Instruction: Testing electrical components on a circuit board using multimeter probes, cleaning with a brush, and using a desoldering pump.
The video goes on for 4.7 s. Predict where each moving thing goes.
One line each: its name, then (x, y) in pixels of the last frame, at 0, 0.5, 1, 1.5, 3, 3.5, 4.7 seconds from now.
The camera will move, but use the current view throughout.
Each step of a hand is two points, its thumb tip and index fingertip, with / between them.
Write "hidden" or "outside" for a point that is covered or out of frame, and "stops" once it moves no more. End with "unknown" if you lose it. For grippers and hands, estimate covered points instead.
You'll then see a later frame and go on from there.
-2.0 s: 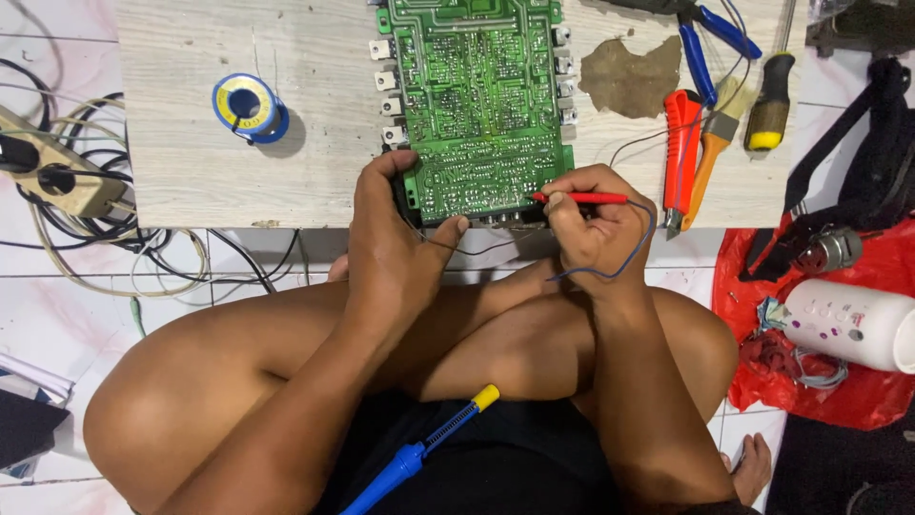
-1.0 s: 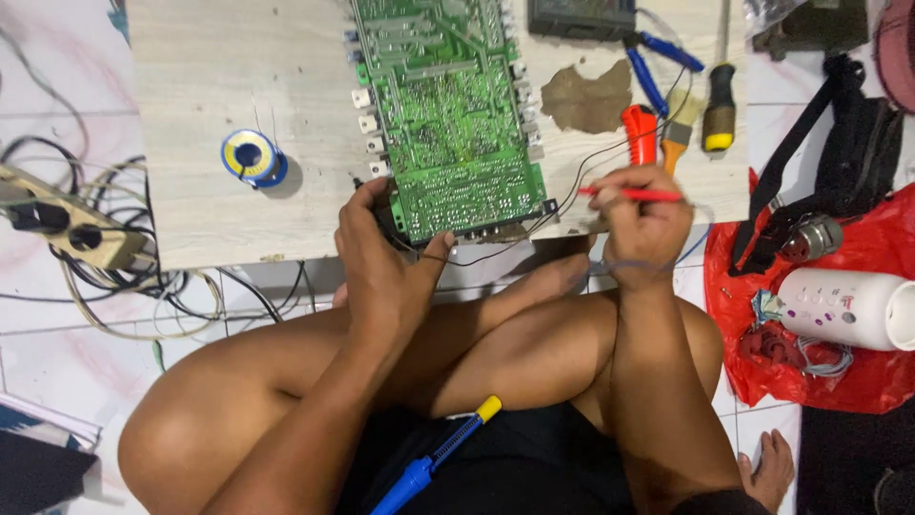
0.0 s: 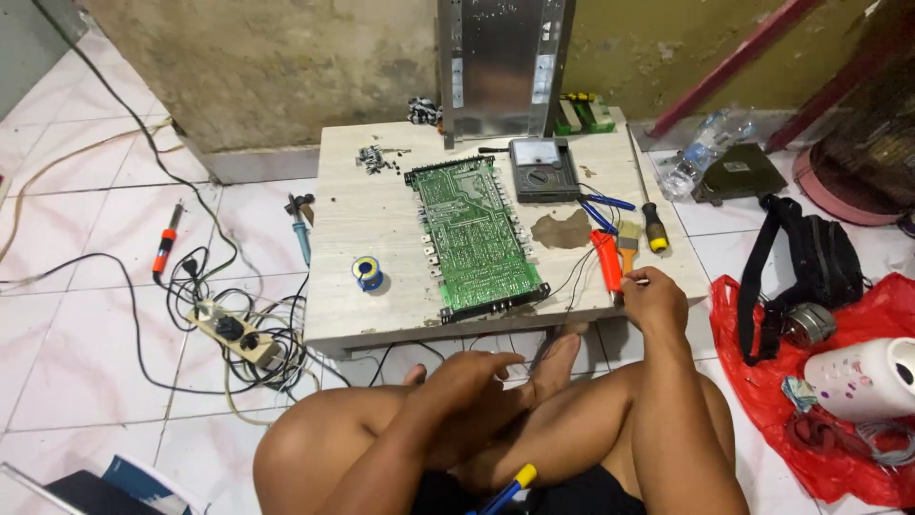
green circuit board: (473, 236) (473, 236) (473, 236) (451, 213) (457, 220) (480, 230) (463, 213)
orange-handled paintbrush: (628, 246) (628, 249) (669, 238) (488, 252) (522, 242) (561, 241) (556, 204)
left hand: (504, 400)/(523, 361) (475, 373)/(489, 357) (430, 305)/(418, 294) (437, 291)/(428, 291) (441, 292)/(428, 283) (438, 304)/(429, 290) (422, 271)/(432, 279)
right hand: (624, 282)/(628, 282) (624, 286)/(628, 288) (677, 244)/(694, 246) (482, 261)/(488, 251) (519, 232)/(529, 248) (540, 255)/(547, 237) (537, 207)/(541, 208)

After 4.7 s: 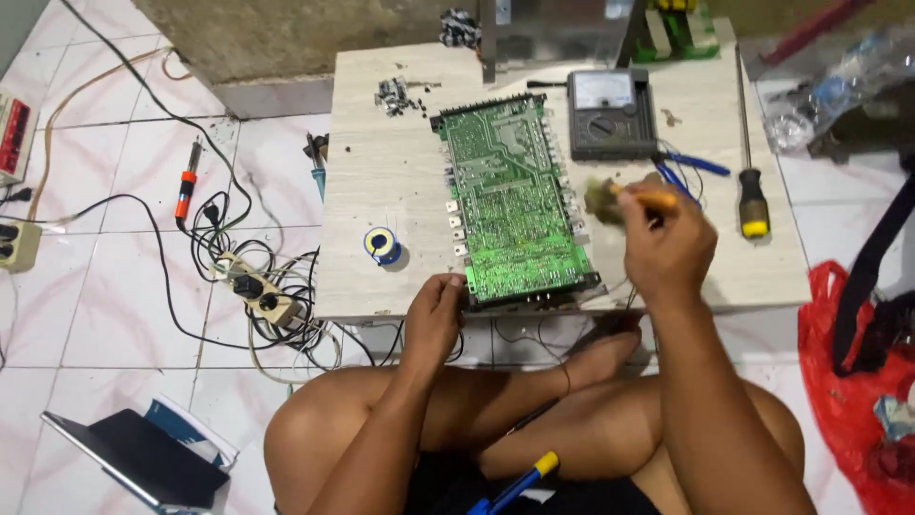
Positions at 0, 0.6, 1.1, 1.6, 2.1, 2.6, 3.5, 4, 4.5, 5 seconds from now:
orange-handled paintbrush: (633, 202) (562, 223) (499, 261) (562, 237) (678, 216) (755, 211) (729, 238) stops
left hand: (456, 277)/(468, 283) (438, 268)/(455, 275) (403, 266)/(414, 265) (412, 293)/(415, 297) (411, 295)/(416, 282) (406, 308)/(391, 298) (463, 319)/(452, 307) (459, 301)/(450, 292) (456, 278)/(449, 272) (463, 292)/(457, 284)
right hand: (606, 206)/(612, 207) (550, 240)/(545, 233) (503, 249)/(495, 242) (565, 254)/(557, 249) (688, 220)/(683, 219) (745, 236)/(757, 215) (610, 309)/(611, 280) (612, 302)/(600, 274) (586, 270)/(587, 269) (575, 346)/(566, 325)

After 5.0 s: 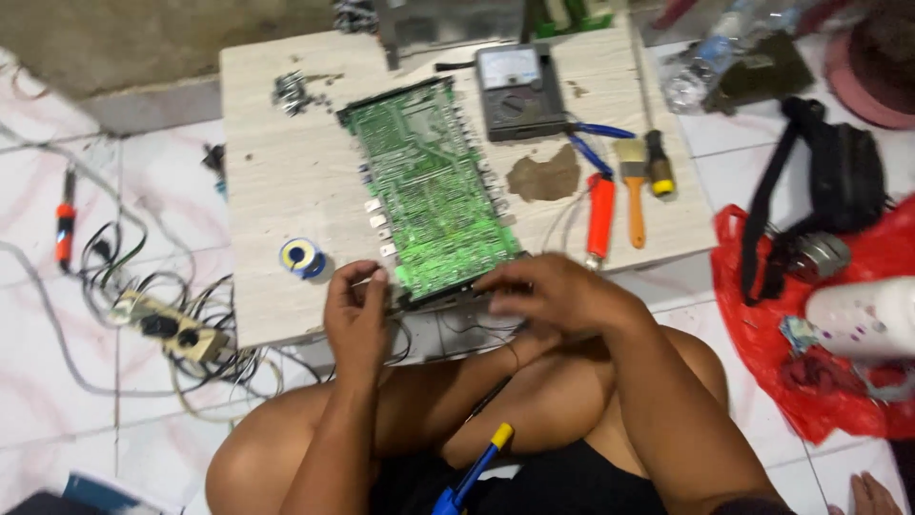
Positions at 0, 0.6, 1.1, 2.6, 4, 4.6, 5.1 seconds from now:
green circuit board: (429, 190) (434, 201) (441, 195) (411, 190) (549, 269) (581, 276) (445, 208)
left hand: (387, 275)/(380, 268) (401, 287)/(394, 276) (416, 289)/(395, 273) (404, 274)/(415, 275) (326, 511)/(476, 335) outside/(465, 322) (190, 183)/(305, 192)
right hand: (503, 308)/(493, 289) (620, 229)/(633, 236) (543, 261)/(543, 234) (485, 282)/(489, 274) (817, 186)/(724, 153) (902, 220)/(790, 172) (659, 148)/(623, 131)

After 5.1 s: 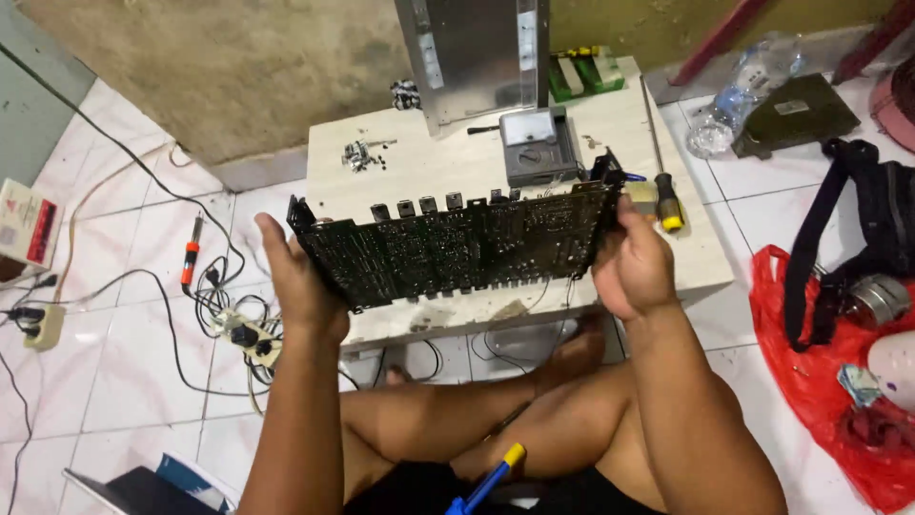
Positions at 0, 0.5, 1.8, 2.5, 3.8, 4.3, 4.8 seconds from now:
green circuit board: (460, 246) (414, 259) (180, 244) (205, 248) (299, 268) (444, 265) (446, 262)
blue and yellow solder spool: (357, 275) (357, 275) (357, 275) (452, 171) (457, 185) stops
left hand: (252, 214)/(329, 224) (315, 281)/(268, 221) (144, 357)/(104, 364) (174, 345)/(132, 348) (221, 351)/(197, 326) (338, 248)/(344, 246) (349, 245)/(348, 246)
right hand: (628, 198)/(598, 183) (575, 193)/(534, 187) (432, 252)/(453, 214) (450, 184)/(448, 153) (491, 217)/(487, 194) (547, 252)/(547, 241) (545, 248)/(552, 246)

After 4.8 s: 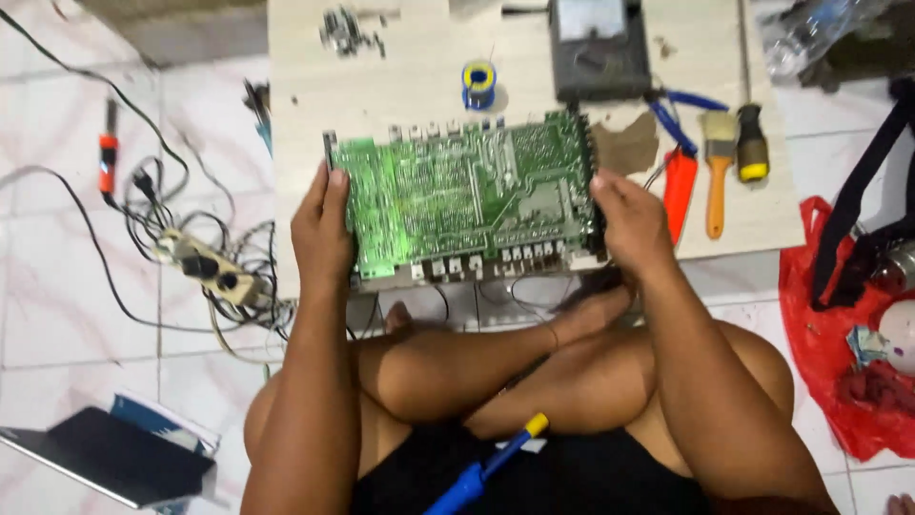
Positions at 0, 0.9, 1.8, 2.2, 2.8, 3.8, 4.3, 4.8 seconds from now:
black multimeter probe: (518, 378) (518, 378) (518, 378) (518, 378) (518, 378) (515, 343) (514, 325) (534, 408)
left hand: (337, 171)/(327, 166) (356, 175)/(334, 169) (359, 181)/(333, 169) (375, 186)/(338, 176) (376, 192)/(342, 178) (583, 405)/(583, 321) (521, 361)/(540, 345) (554, 461)/(583, 446)
right hand: (593, 186)/(593, 181) (599, 181)/(597, 185) (600, 183)/(605, 165) (634, 187)/(641, 165) (555, 292)/(594, 272) (670, 287)/(627, 288) (688, 331)/(681, 304) (525, 377)/(487, 354)

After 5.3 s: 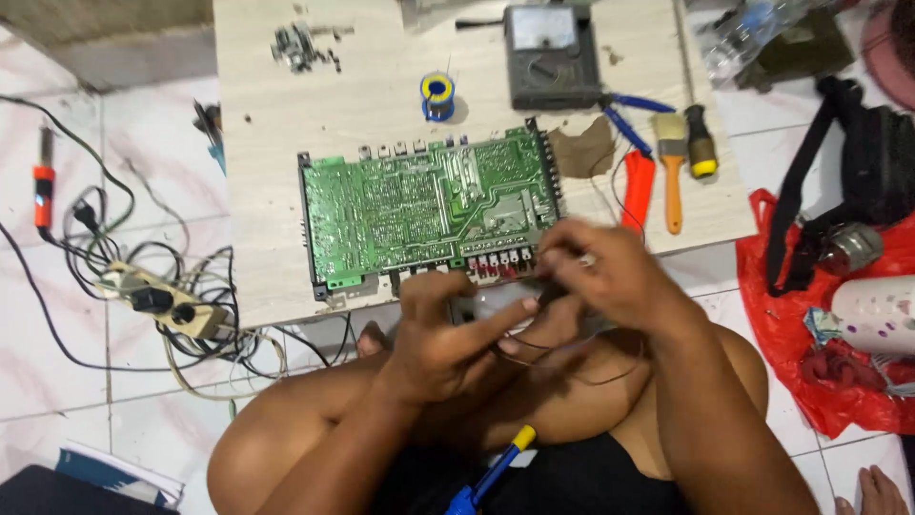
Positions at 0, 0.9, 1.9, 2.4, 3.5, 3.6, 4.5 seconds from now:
black multimeter probe: (479, 332) (507, 406) (502, 322) (535, 351) (525, 370) (532, 369) (526, 339)
left hand: (510, 354)/(532, 313) (522, 387)/(487, 380) (500, 351)/(516, 318) (516, 352)/(532, 346) (528, 316)/(548, 284) (525, 322)/(547, 293) (517, 333)/(519, 320)
right hand: (542, 275)/(528, 266) (501, 330)/(504, 320) (535, 352)/(526, 352) (536, 330)/(497, 292) (533, 237)/(532, 219) (526, 239)/(525, 220) (537, 248)/(534, 235)

